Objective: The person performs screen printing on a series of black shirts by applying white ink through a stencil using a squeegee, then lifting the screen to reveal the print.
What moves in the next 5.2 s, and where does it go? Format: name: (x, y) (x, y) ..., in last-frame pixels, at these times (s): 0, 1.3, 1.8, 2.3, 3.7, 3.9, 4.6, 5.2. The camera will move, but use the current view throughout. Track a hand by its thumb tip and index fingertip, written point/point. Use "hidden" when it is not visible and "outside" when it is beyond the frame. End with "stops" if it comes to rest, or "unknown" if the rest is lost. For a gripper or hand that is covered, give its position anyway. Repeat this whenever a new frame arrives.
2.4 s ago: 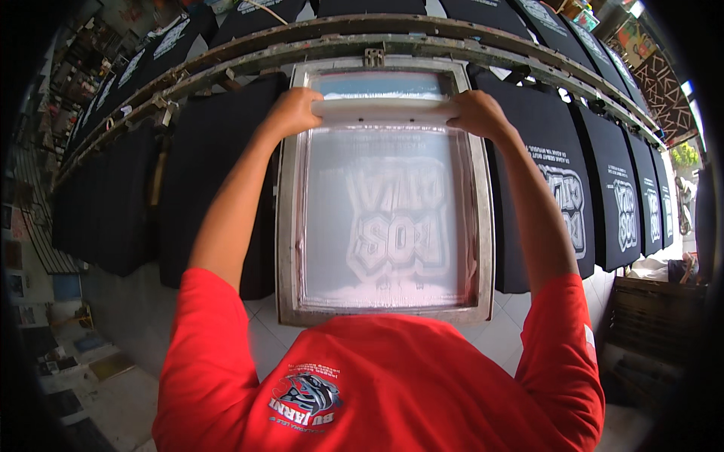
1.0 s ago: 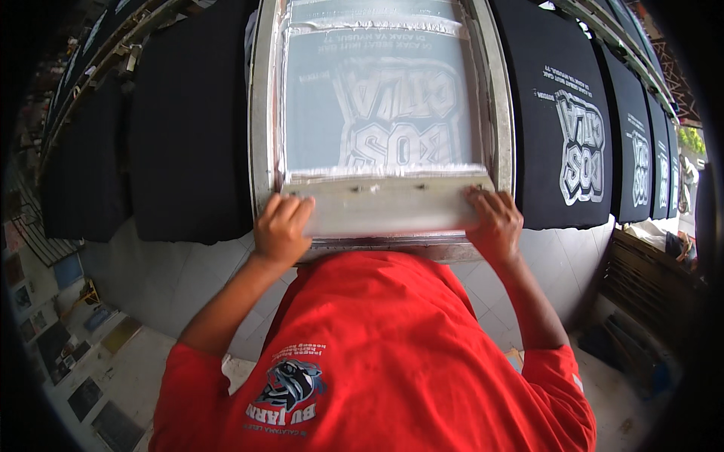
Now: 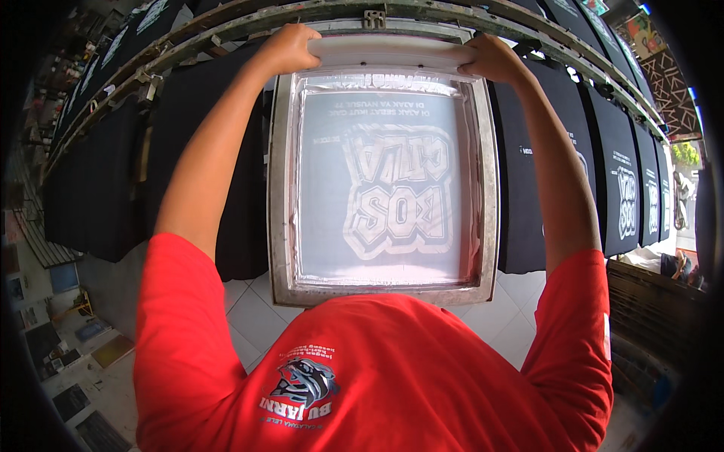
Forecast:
metal squeegee: (390, 53) (388, 288) (384, 278) (384, 282) (218, 300) (219, 296) (220, 278) (220, 274)
screen printing frame: (385, 164) (385, 164) (384, 164) (385, 166) (192, 195) (197, 196) (213, 172) (218, 165)
left hand: (315, 64)/(318, 46) (338, 313)/(318, 286) (279, 259)/(280, 264) (272, 259)/(276, 260) (150, 278)/(156, 275) (151, 274)/(158, 272) (154, 254)/(161, 256) (155, 248)/(161, 251)
right hand: (462, 71)/(463, 55) (445, 302)/(464, 277) (495, 259)/(481, 260) (506, 253)/(489, 256) (278, 278)/(289, 286) (284, 278)/(294, 287) (299, 260)/(310, 273) (303, 251)/(314, 268)

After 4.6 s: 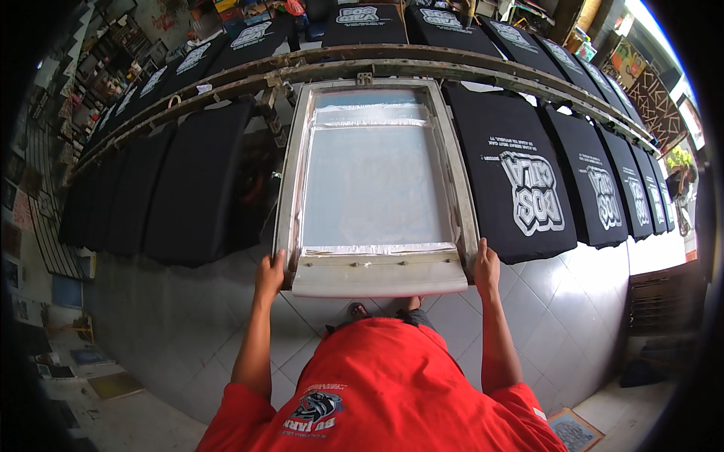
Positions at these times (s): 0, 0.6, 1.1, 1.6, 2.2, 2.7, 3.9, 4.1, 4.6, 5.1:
metal squeegee: (379, 276) (379, 271) (377, 268) (372, 272) (370, 237) (378, 242) (381, 231) (376, 263) (371, 123) (370, 124)
left hand: (281, 250)/(277, 260) (284, 242)/(280, 253) (268, 244)/(276, 250) (269, 250)/(273, 252) (277, 253)/(273, 249) (303, 239)/(309, 226) (308, 239)/(316, 221) (305, 264)/(310, 251) (318, 128)/(319, 119) (313, 125)/(315, 118)
right hand: (483, 238)/(477, 259) (482, 233)/(476, 256) (466, 258)/(473, 246) (441, 286)/(440, 268) (446, 237)/(445, 221) (449, 234)/(447, 226) (446, 231)/(444, 217) (446, 256)/(446, 249) (426, 126)/(424, 118) (429, 123)/(426, 115)

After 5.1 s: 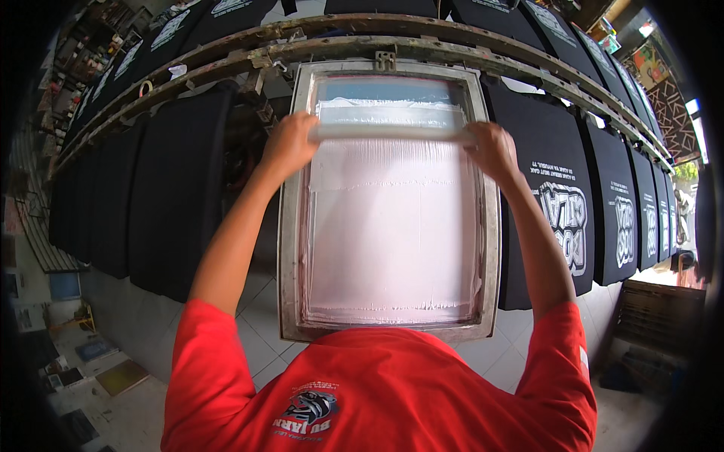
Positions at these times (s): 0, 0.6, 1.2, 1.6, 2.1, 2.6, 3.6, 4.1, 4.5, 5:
metal squeegee: (390, 133) (398, 208) (395, 277) (391, 318) (398, 243) (390, 316) (395, 133) (404, 169) (391, 334) (397, 282)
left hand: (315, 139)/(317, 128) (315, 227)/(328, 205) (320, 294)/(325, 278) (320, 324)/(330, 314) (320, 263)/(332, 247) (319, 328)/(335, 307) (326, 146)/(334, 131) (317, 191)/(333, 170) (311, 340)/(331, 324) (315, 306)/(329, 285)
right hand: (468, 145)/(466, 134) (471, 218)/(463, 204) (467, 287)/(465, 276) (465, 315)/(459, 310) (472, 262)/(469, 247) (460, 321)/(454, 301) (460, 150)/(456, 132) (480, 191)/(475, 179) (465, 341)/(458, 328) (471, 296)/(463, 282)

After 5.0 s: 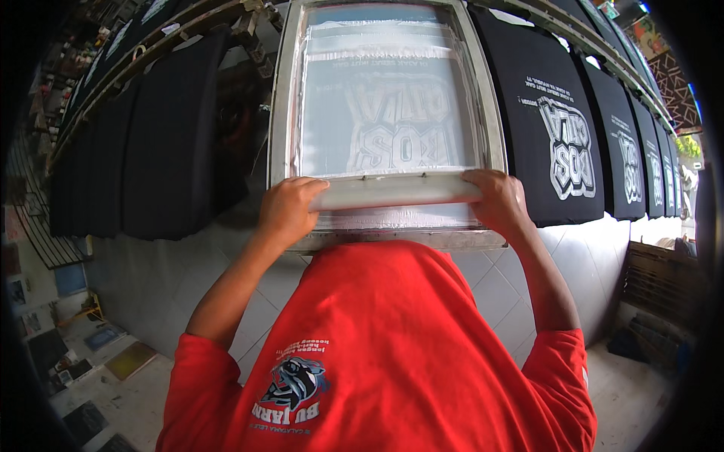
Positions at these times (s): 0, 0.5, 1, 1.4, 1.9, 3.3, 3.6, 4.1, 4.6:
metal squeegee: (396, 190) (390, 224) (384, 101) (376, 25) (381, 67) (393, 229) (392, 166) (384, 42) (393, 41)
left hand: (307, 216)/(322, 191) (308, 228)/(324, 203) (306, 108)/(325, 81) (311, 36)/(313, 28) (312, 75)/(325, 60) (311, 231)/(327, 211) (309, 171)/(325, 143) (314, 49)/(322, 38) (312, 46)/(321, 31)
right hand: (478, 199)/(468, 184) (473, 220)/(460, 194) (463, 98)/(447, 78) (446, 35)/(439, 22) (456, 72)/(443, 58) (476, 228)/(466, 209) (470, 161)/(461, 140) (456, 52)/(446, 42) (473, 49)/(466, 38)

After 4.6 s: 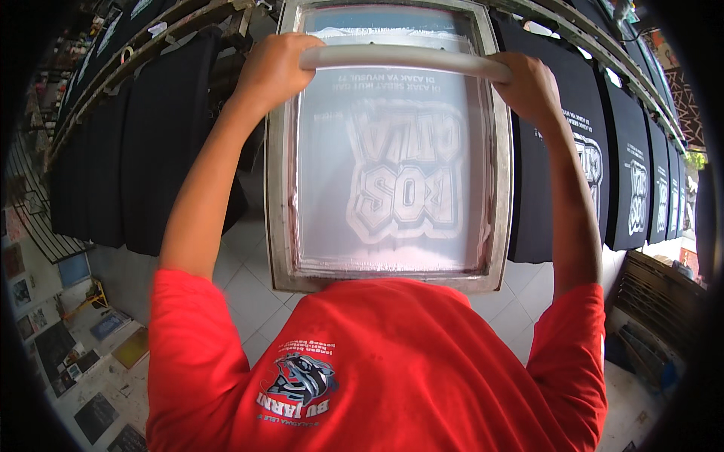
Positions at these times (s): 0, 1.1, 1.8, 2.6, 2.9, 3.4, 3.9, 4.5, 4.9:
metal squeegee: (405, 59) (398, 263) (395, 257) (395, 259) (395, 268) (340, 288) (191, 292) (191, 272) (180, 258)
screen printing frame: (388, 141) (388, 141) (390, 138) (389, 135) (390, 140) (341, 150) (161, 192) (155, 188) (151, 178)
left hand: (309, 66)/(319, 46) (315, 282)/(331, 265) (283, 240)/(268, 229) (285, 240)/(281, 238) (278, 239)/(274, 241) (204, 248)/(208, 244) (124, 284)/(134, 279) (130, 273)/(137, 271) (122, 241)/(130, 246)
right hand: (498, 78)/(492, 62) (473, 280)/(468, 268) (504, 251)/(497, 252) (511, 242)/(497, 249) (525, 235)/(504, 237) (487, 271)/(473, 270) (222, 280)/(242, 268) (211, 251)/(226, 247) (222, 252)/(235, 257)

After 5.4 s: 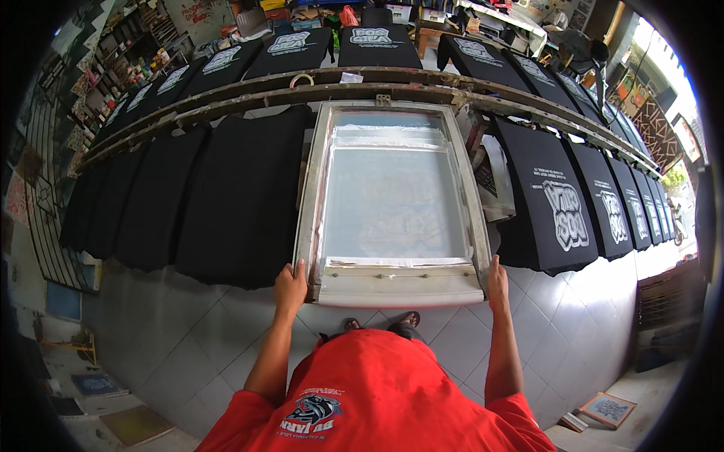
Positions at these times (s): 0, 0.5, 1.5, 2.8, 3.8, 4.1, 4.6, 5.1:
metal squeegee: (399, 285) (404, 289) (391, 291) (405, 268) (406, 268) (403, 190) (396, 147) (403, 287)
left hand: (301, 259)/(294, 269) (305, 260)/(300, 271) (279, 271)/(292, 269) (294, 274)/(307, 275) (342, 267)/(345, 256) (339, 188)/(340, 180) (342, 148)/(347, 139) (333, 286)/(344, 271)
right hand: (495, 255)/(482, 269) (501, 256)/(485, 269) (490, 275)/(476, 271) (470, 272)/(470, 253) (467, 262)/(464, 253) (464, 191)/(462, 180) (443, 154)/(442, 145) (468, 277)/(462, 265)

